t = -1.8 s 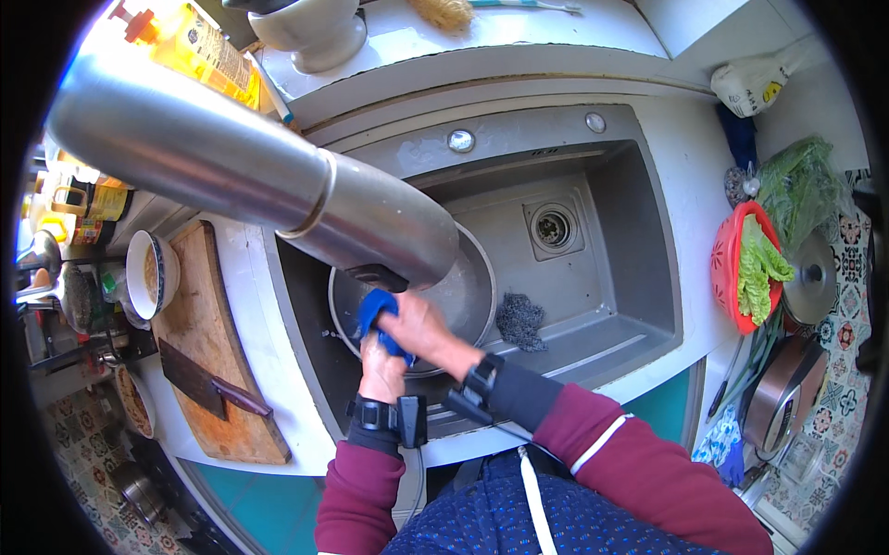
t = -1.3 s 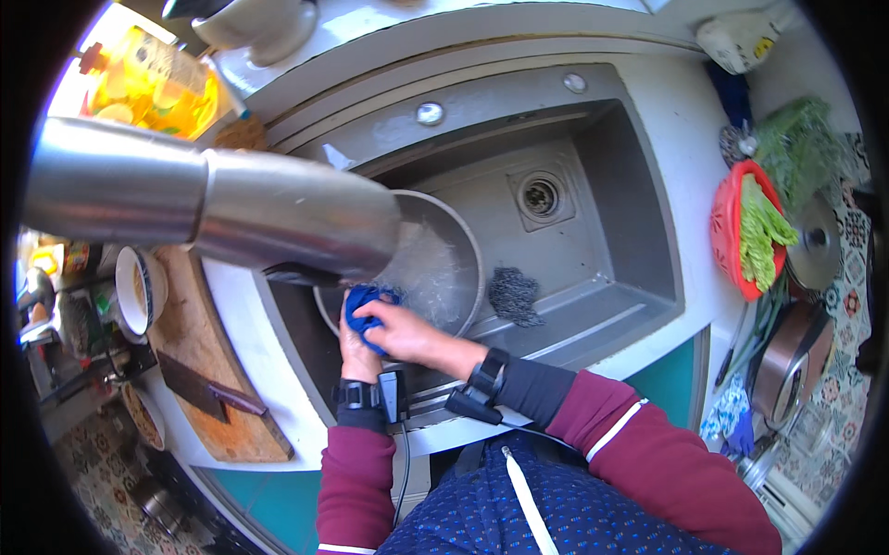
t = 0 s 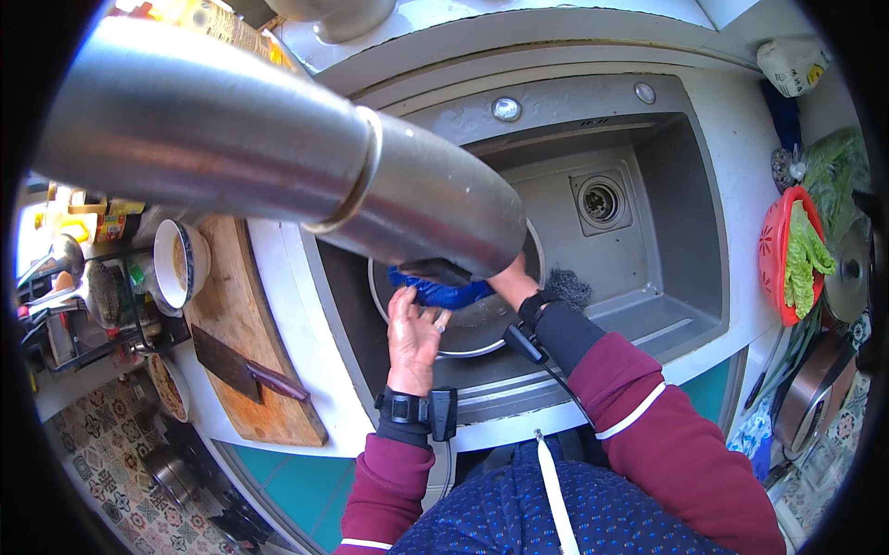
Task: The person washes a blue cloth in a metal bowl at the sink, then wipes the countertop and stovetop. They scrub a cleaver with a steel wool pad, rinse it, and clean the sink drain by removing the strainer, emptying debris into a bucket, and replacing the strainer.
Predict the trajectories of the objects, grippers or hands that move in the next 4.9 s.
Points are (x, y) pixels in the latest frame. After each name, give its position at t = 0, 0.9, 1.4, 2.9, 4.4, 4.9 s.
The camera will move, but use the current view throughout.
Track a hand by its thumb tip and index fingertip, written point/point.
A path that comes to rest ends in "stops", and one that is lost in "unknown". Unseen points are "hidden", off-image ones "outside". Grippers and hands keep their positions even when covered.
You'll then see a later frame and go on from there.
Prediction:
blue cloth: (444, 290) (464, 302) (467, 283) (455, 273) (461, 279) (453, 279)
left hand: (409, 291)/(409, 282) (437, 292)/(430, 286) (460, 282)/(470, 279) (461, 266)/(459, 270) (451, 289)/(446, 273) (439, 270)/(452, 266)
right hand: (473, 239)/(479, 236) (482, 271)/(476, 258) (461, 258)/(473, 262) (481, 275)/(478, 256) (474, 246)/(485, 243) (460, 297)/(460, 285)

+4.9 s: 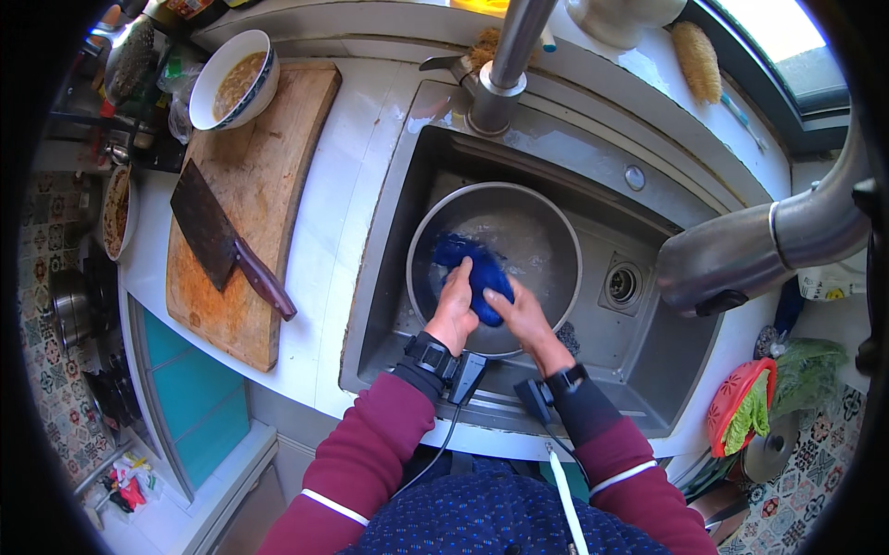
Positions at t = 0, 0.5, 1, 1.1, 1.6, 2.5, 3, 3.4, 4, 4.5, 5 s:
blue cloth: (479, 275) (494, 286) (480, 288) (483, 297) (478, 268) (490, 274) (486, 301) (486, 307) (474, 292) (498, 317) (469, 278)
left hand: (470, 260)/(479, 262) (480, 280)/(478, 269) (475, 262)/(462, 258) (473, 270)/(471, 266) (463, 272)/(444, 262) (464, 270)/(455, 258) (475, 265)/(468, 261) (481, 282)/(491, 284) (474, 265)/(459, 264) (487, 296)/(503, 293) (471, 277)/(458, 269)
right hand: (485, 295)/(485, 284) (516, 258)/(527, 258) (488, 319)/(480, 309) (479, 307)/(477, 320) (509, 274)/(520, 253) (530, 254)/(537, 245) (487, 309)/(481, 311) (494, 279)/(497, 282) (486, 305)/(480, 294) (508, 270)/(510, 278) (495, 307)/(491, 282)

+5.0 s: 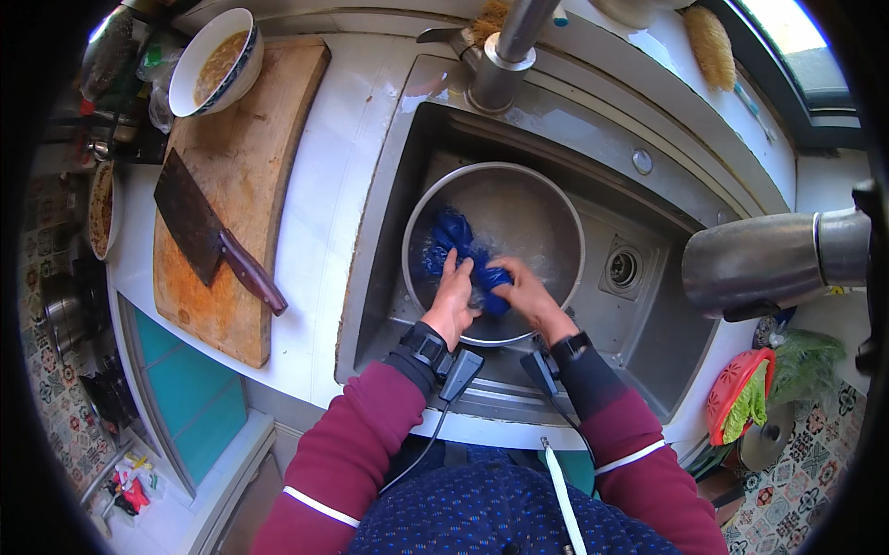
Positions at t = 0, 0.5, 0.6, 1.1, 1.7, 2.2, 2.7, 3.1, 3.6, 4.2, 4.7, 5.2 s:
blue cloth: (467, 261) (499, 297) (506, 298) (468, 257) (502, 296) (474, 259) (493, 294) (472, 258) (491, 297) (469, 266) (492, 306) (479, 270)
left hand: (469, 260)/(455, 252) (480, 272)/(495, 271) (489, 277)/(501, 279) (482, 255)/(463, 251) (491, 273)/(501, 275) (481, 256)/(466, 248) (488, 273)/(499, 269) (473, 272)/(454, 256) (476, 272)/(487, 270) (479, 274)/(458, 261) (486, 284)/(501, 291) (482, 292)/(462, 259)
right hand: (494, 291)/(490, 265) (494, 275)/(502, 266) (503, 255)/(515, 252) (488, 282)/(487, 268) (514, 241)/(519, 248) (491, 288)/(488, 269) (505, 261)/(506, 265) (511, 277)/(517, 260) (486, 292)/(488, 292) (509, 281)/(516, 262) (496, 274)/(504, 282) (520, 278)/(518, 257)

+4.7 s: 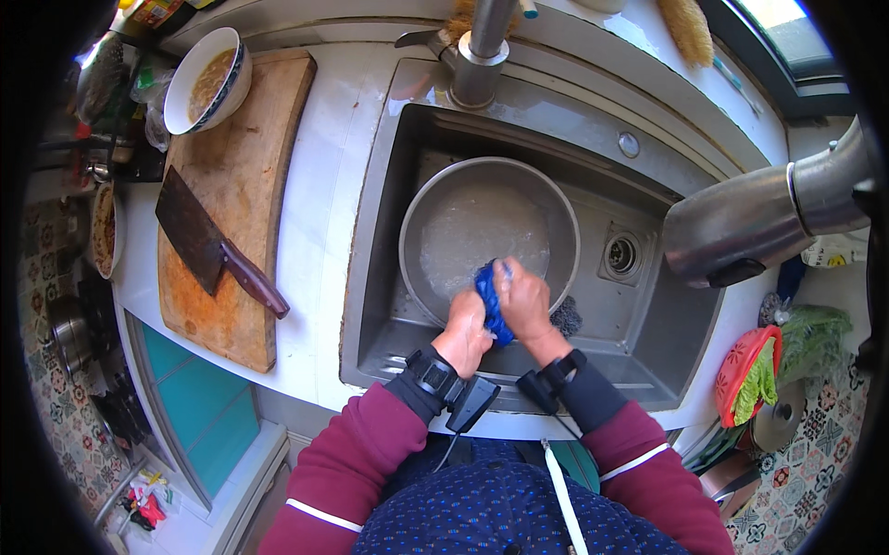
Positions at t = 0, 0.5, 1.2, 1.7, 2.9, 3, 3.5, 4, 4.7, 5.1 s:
blue cloth: (490, 300) (476, 265) (571, 301) (564, 276) (539, 272) (572, 290) (624, 400) (532, 294) (505, 361) (566, 373)
left hand: (483, 278)/(499, 284) (479, 286)/(458, 256) (581, 319)/(602, 286) (535, 250)/(531, 209) (548, 233)/(524, 226) (570, 283)/(560, 227) (643, 413)/(657, 340) (548, 262)/(536, 255) (473, 365)/(538, 269) (584, 365)/(565, 325)
right hand: (493, 268)/(501, 275) (518, 271)/(514, 250) (603, 264)/(546, 249) (586, 261)/(532, 270) (511, 282)/(521, 253) (579, 274)/(547, 279) (672, 377)/(588, 387) (499, 311)/(510, 280) (520, 326)/(476, 353) (552, 415)/(525, 382)

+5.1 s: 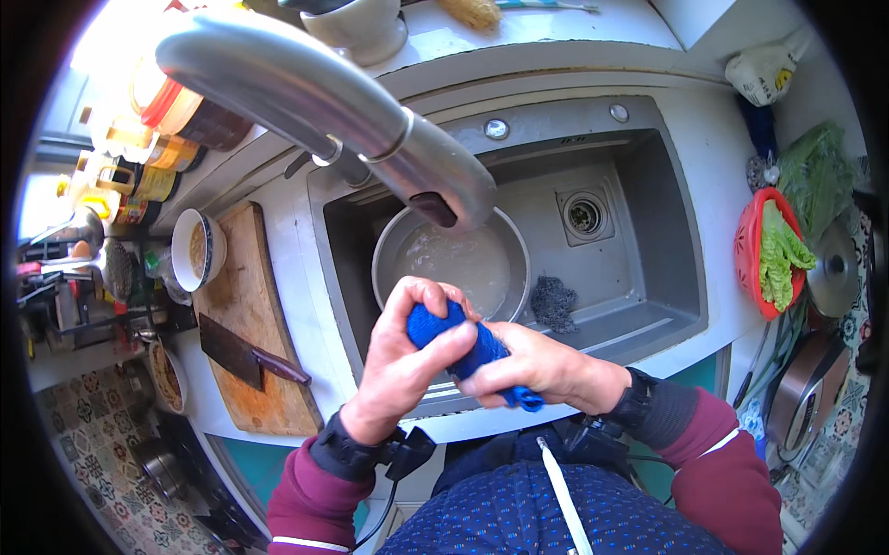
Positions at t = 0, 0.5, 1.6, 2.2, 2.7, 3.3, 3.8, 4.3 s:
blue cloth: (467, 347) (454, 279) (599, 307) (248, 492) (230, 471) (177, 384) (174, 405) (202, 399)
white bowl of chili paste: (167, 376) (167, 376) (167, 376) (167, 376) (167, 376) (176, 372) (173, 394) (217, 404)
metal spoon: hidden hidden hidden (174, 370) (174, 370) (182, 365) (178, 390) (228, 411)
left hand: (469, 335)/(437, 311) (467, 268)/(454, 273) (556, 277)/(575, 271) (255, 483)/(261, 478) (224, 470)/(217, 458) (179, 379)/(173, 364) (180, 404)/(174, 386) (208, 399)/(206, 380)
right hand: (467, 384)/(452, 366) (457, 316)/(464, 284) (588, 241)/(543, 233) (257, 524)/(260, 518) (223, 410)/(224, 405) (204, 376)/(201, 355) (206, 402)/(211, 378) (261, 425)/(269, 398)

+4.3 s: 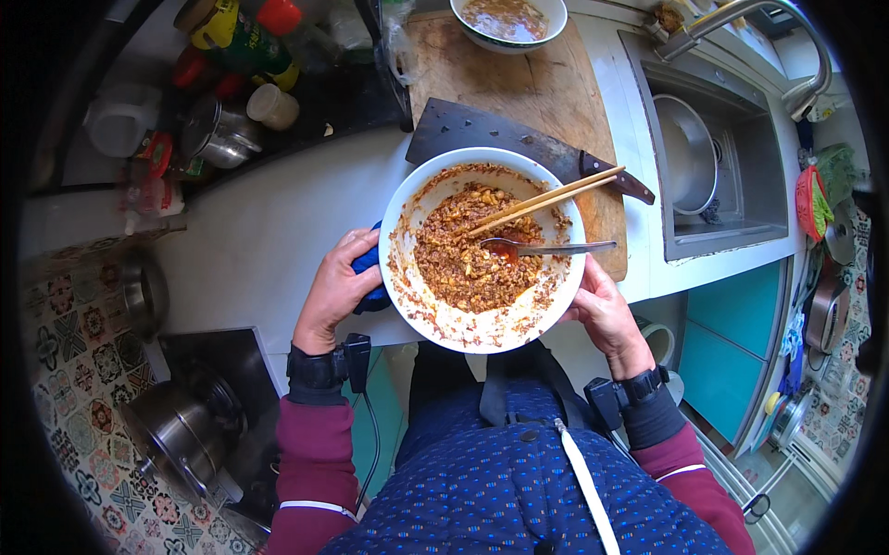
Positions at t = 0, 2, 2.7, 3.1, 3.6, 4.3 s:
blue cloth: (369, 271) (305, 245) (303, 245) (307, 240) (325, 257) (192, 304)
metal spoon: (545, 248) (565, 233) (548, 316) (545, 266) (545, 284) (553, 256)
left hand: (396, 266)/(393, 231) (301, 252)/(279, 241) (299, 254)/(276, 242) (302, 251)/(280, 237) (323, 266)/(306, 246) (185, 304)/(174, 308)
right hand: (568, 281)/(562, 243) (624, 295)/(615, 280) (611, 353)/(598, 343) (610, 310)/(599, 300) (607, 321)/(595, 315) (659, 324)/(657, 323)

